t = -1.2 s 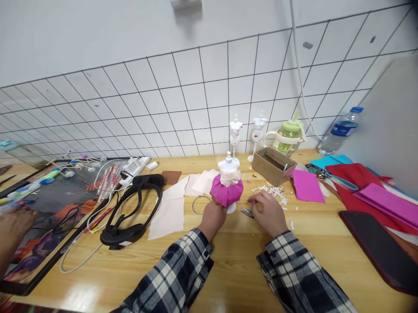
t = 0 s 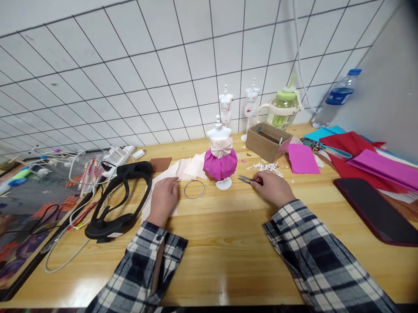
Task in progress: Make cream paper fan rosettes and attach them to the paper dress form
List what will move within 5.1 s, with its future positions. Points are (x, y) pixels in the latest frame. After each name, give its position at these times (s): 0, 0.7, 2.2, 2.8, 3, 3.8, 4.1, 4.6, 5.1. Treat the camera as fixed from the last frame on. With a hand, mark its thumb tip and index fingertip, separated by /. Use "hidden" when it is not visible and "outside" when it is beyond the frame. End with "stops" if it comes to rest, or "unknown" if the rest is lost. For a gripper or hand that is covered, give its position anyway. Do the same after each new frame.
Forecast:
black thread snips: (248, 180) (248, 181) (230, 185) (227, 188) (226, 190) (234, 187) (240, 184) (231, 201) (224, 204)
small cream paper piece: hidden hidden (194, 183) (212, 199) (210, 201) (215, 205) (217, 204) (203, 204) (207, 204)
folded cream paper sheets: (193, 167) (191, 169) (187, 171) (198, 176) (195, 173) (192, 179) stops
left hand: (178, 182)/(180, 178) (191, 180)/(191, 176) (185, 183)/(188, 182) (201, 190)/(202, 179) (196, 185)/(195, 176) (212, 207)/(217, 197) (215, 211)/(220, 203) (206, 201)/(209, 189) (212, 208)/(213, 190)
right hand: (253, 181)/(255, 182) (250, 180)/(244, 182) (226, 189)/(233, 190) (220, 194)/(227, 195) (222, 194)/(228, 196) (217, 198)/(228, 192) (223, 190)/(236, 188) (225, 190)/(230, 206) (226, 200)/(230, 212)

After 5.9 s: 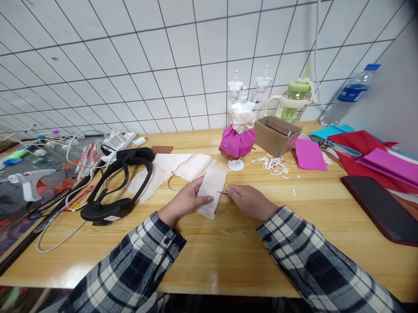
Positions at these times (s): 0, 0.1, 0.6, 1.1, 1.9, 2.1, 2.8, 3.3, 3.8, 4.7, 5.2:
small cream paper piece: (211, 191) (211, 192) (212, 191) (212, 190) (213, 191) (214, 191) (215, 191) (216, 191) (217, 183) (216, 191) (215, 190)
left hand: (216, 199)/(218, 180) (216, 199)/(218, 180) (216, 199)/(217, 178) (217, 198)/(217, 177) (218, 201)/(219, 180) (219, 202)/(220, 181) (219, 202)/(221, 179) (221, 203)/(222, 182) (218, 194)/(221, 182) (215, 186)/(218, 187) (213, 184)/(217, 186)

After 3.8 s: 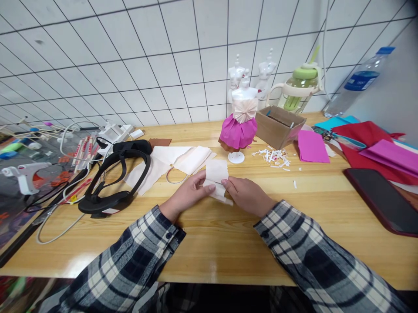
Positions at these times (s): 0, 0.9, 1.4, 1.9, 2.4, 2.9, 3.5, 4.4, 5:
small cream paper piece: (217, 176) (215, 183) (215, 182) (216, 179) (218, 178) (219, 176) (220, 177) (221, 179) (226, 176)
left hand: (217, 186)/(221, 175) (214, 178)/(218, 180) (212, 176)/(216, 178) (215, 185)/(212, 169) (216, 186)/(215, 170) (218, 192)/(218, 172) (219, 192)/(218, 173) (221, 198)/(223, 180) (217, 192)/(217, 178)
right hand: (222, 182)/(225, 192) (220, 185)/(219, 192) (220, 185)/(219, 191) (220, 182)/(221, 190) (219, 184)/(217, 189) (219, 186)/(218, 188) (218, 187)/(220, 190) (217, 192)/(223, 196) (223, 182)/(223, 186)

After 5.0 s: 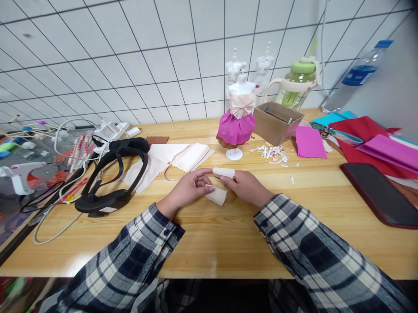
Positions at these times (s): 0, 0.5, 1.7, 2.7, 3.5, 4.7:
black thread snips: (222, 178) (233, 172) (228, 177) (223, 179) (235, 171) (252, 176)
small cream paper piece: (224, 173) (212, 180) (210, 180) (213, 189) (205, 179) (205, 179)
cream paper offcut: (217, 197) (184, 173) hidden hidden hidden hidden
left hand: (215, 189)/(215, 175) (187, 160)/(184, 153) (203, 170)/(208, 187) (213, 178)/(211, 180) (196, 174)/(197, 169) unknown
right hand: (221, 179)/(221, 183) (229, 177)/(223, 172) (228, 179)/(218, 173) (214, 182)/(216, 183) (234, 174)/(235, 170) (214, 185)/(209, 174)

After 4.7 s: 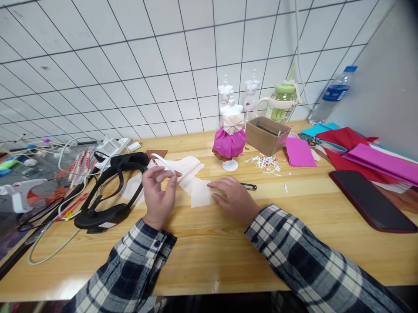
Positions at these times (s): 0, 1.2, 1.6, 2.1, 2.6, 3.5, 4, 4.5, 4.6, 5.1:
thin tape roll: hidden (201, 188) (203, 186) (198, 191) (205, 188) (202, 186) (201, 187) (190, 181) stops
right hand: (212, 196)/(207, 186) (210, 197)/(209, 186) (211, 198)/(210, 180) (211, 199)/(210, 184) (211, 200)/(207, 190) (212, 195)/(217, 192) (212, 196)/(221, 200) (217, 185)/(225, 180) (216, 187)/(224, 181) (215, 190)/(221, 181)

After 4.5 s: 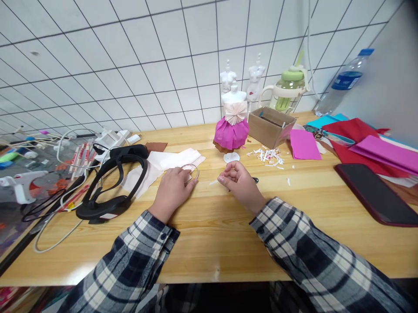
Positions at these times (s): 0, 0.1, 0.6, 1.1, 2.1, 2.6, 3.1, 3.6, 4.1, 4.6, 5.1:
left hand: (197, 179)/(193, 173) (197, 176)/(196, 175) (212, 191)/(211, 194) (202, 183)/(213, 181) (210, 187)/(209, 191) (204, 185)/(204, 189) (209, 188)/(210, 191) (207, 188)/(207, 192) (205, 186)/(206, 191) (207, 189)/(209, 192) (204, 186)/(204, 190)
right hand: (217, 177)/(225, 172) (215, 179)/(224, 173) (214, 182)/(221, 174) (213, 184)/(211, 183) (211, 188)/(209, 188) (209, 192)/(202, 187) (212, 187)/(210, 187) (211, 189)/(208, 189) (211, 190)/(205, 187) (212, 188)/(212, 190) (222, 182)/(222, 183)

